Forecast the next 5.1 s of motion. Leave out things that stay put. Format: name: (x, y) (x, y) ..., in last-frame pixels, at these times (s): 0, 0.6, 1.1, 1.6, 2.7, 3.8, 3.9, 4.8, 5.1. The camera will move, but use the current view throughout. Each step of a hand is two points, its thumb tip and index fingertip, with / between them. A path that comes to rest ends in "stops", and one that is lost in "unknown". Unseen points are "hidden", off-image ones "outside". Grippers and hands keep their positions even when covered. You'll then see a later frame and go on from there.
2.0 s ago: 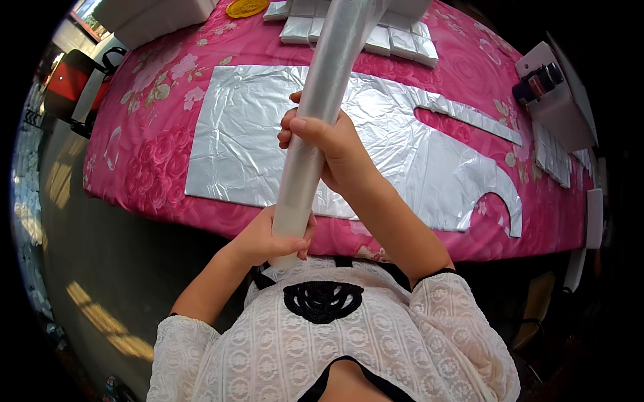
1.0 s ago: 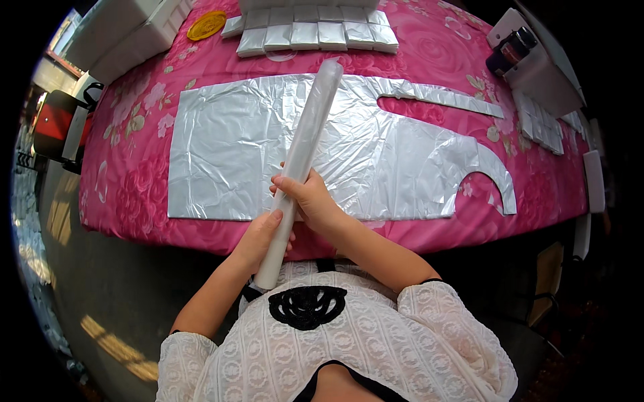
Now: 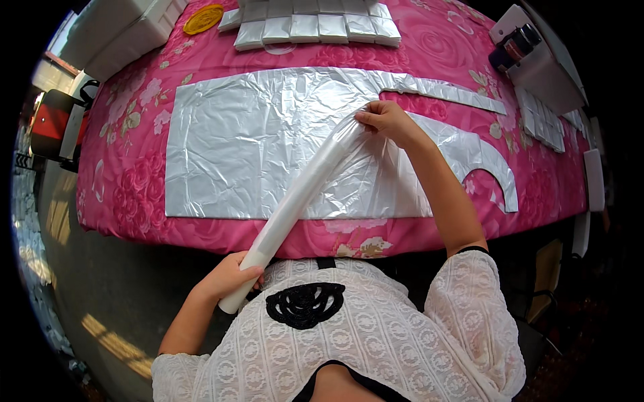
white plastic pipe: (289, 209) (313, 208) (323, 147) (382, 120) (333, 90) stops
thin white plastic apron: (312, 176) (341, 145) (340, 124) (333, 160) (331, 180) (330, 150) (329, 150) (330, 164) (330, 175)
left hand: (264, 271)/(265, 266) (245, 242)/(248, 215) (311, 234)/(317, 181) (342, 252)/(341, 201) (320, 242)/(341, 225) (336, 201)/(329, 160) unknown
right hand: (355, 114)/(357, 121) (394, 90)/(392, 94) (365, 83)/(366, 84) (394, 139)/(394, 113) (364, 147)/(332, 128) (342, 158)/(347, 163) (341, 165)/(347, 159) (349, 180)/(334, 173) (351, 182)/(336, 175)

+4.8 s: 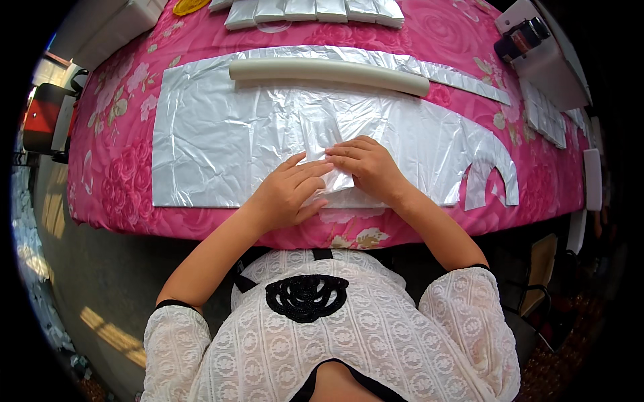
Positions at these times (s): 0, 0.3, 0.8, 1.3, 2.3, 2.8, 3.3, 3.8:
thin white plastic apron: (325, 149) (326, 161) (317, 141) (326, 145) (314, 203) (289, 188) (215, 186) (119, 135)
left hand: (319, 200)/(324, 183) (312, 195)/(321, 167) (309, 149)/(285, 118) (343, 168)/(318, 114) (290, 179)/(314, 175) (290, 203)/(289, 181) (249, 176)/(267, 176) (135, 138)/(123, 127)
right hand: (345, 166)/(330, 158) (347, 168)/(332, 161) (331, 141)/(341, 146) (333, 153)/(347, 146) (328, 185)/(327, 182) (323, 187)/(329, 182) (281, 197)/(267, 193) (373, 105)/(378, 75)

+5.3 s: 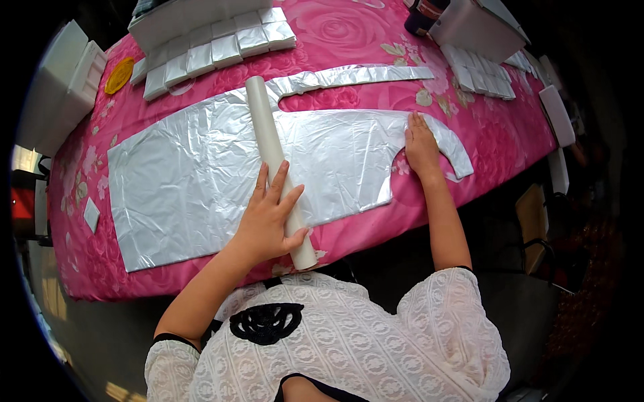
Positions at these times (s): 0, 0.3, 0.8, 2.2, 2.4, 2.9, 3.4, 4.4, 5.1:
thin white plastic apron: (307, 161) (308, 161) (292, 175) (246, 189) (238, 184) (222, 179) (217, 174) (222, 168) (194, 177)
left hand: (302, 230)/(299, 190) (306, 229)/(305, 188) (266, 193)/(274, 193) (213, 200)/(212, 200) (197, 202)/(199, 196) (149, 196)/(146, 178) (272, 196)/(263, 161) (271, 196)/(263, 161) (279, 194)/(268, 160)
right hand: (408, 130)/(411, 115) (429, 138)/(432, 135) (280, 250)/(269, 215) (466, 143)/(467, 140) (347, 212)/(355, 210) (295, 259)/(315, 255) (289, 226)/(312, 225) (431, 32)/(416, 25) (128, 258)/(112, 222)

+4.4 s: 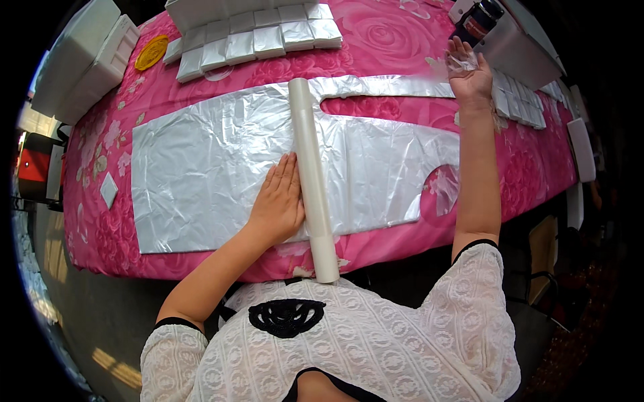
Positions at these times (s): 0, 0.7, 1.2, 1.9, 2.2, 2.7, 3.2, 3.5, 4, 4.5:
white plastic pipe: (312, 179) (312, 179) (301, 176) (164, 208) (150, 211) (160, 189) (234, 169) (231, 174) (231, 177) (228, 182)
thin white plastic apron: (252, 161) (223, 168) (227, 171) (166, 179) (148, 184) (169, 145) (239, 135) (240, 143) (243, 146) (236, 151)
left hand: (300, 197)/(296, 161) (308, 195)/(301, 160) (286, 198)/(276, 158) (162, 276)/(158, 261) (180, 272)/(165, 260) (185, 281)/(217, 249) (259, 265)/(255, 249) (260, 266)/(255, 249) (259, 266)/(254, 252) (255, 274)/(260, 256)
right hand: (476, 53)/(463, 43) (144, 244)/(131, 205) (316, 202)/(300, 163) (169, 229)/(152, 209) (137, 225)/(124, 203) (134, 158)/(143, 168) (222, 188)/(234, 173) (248, 216)/(251, 203) (255, 232)/(257, 222) (246, 237)/(248, 227)

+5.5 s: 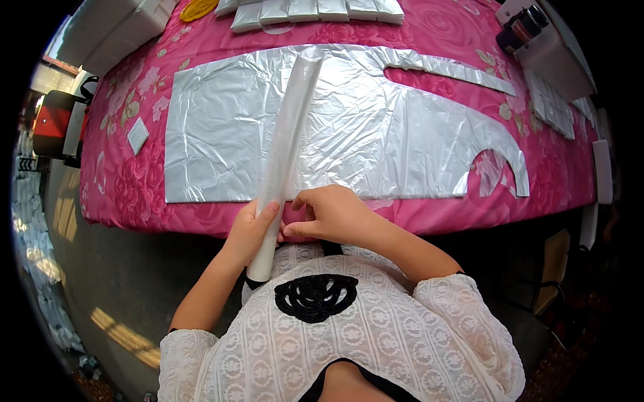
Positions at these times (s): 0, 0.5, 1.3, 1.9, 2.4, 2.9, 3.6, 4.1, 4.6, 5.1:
white plastic pipe: (280, 166) (279, 197) (279, 196) (301, 206) (314, 138) (331, 131) (322, 144) (362, 118) (389, 84) (318, 100)
thin white plastic apron: (288, 141) (300, 152) (295, 161) (339, 122) (323, 117) (326, 111) (328, 124) (331, 135) (338, 148) (332, 151)
left hand: (275, 202)/(283, 209) (273, 247)/(266, 241) (261, 254)/(266, 252) (234, 251)/(237, 228) (320, 225)/(329, 175) (330, 233)/(333, 180) (336, 231)/(337, 183) (340, 188)/(333, 147) (339, 242)/(353, 191) (333, 242)/(356, 197)
right hand: (285, 227)/(296, 207) (271, 194)/(281, 183) (323, 94)/(327, 101) (379, 49)/(379, 52) (338, 54)/(341, 54) (357, 145)/(346, 119) (355, 151)/(335, 128) (392, 135)/(381, 109) (406, 107)/(400, 82) (345, 106)/(326, 88)

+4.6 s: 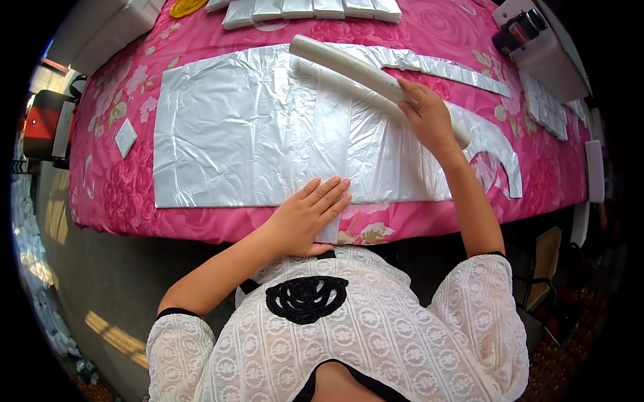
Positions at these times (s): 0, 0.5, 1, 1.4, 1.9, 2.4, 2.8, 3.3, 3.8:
white plastic pipe: (385, 85) (312, 102) (311, 68) stops
thin white plastic apron: (331, 151) (325, 153) (326, 171) (326, 168) (321, 141) (323, 132) (323, 129) (328, 163) (320, 135)
left hand: (333, 245)/(347, 195) (327, 245)/(349, 200) (312, 242)/(336, 225) (311, 215)/(324, 185) (310, 168)/(296, 137) (336, 194)/(324, 148) (321, 179)/(320, 142) (310, 192)/(325, 169) (306, 155)/(294, 129)
right hand: (401, 108)/(396, 83) (339, 108)/(319, 88) (347, 153)/(315, 141) (346, 200)/(327, 183) (337, 151)/(343, 161) (337, 153)/(343, 157) (341, 162)/(324, 135) (347, 174)/(330, 166) (333, 135)/(344, 148)

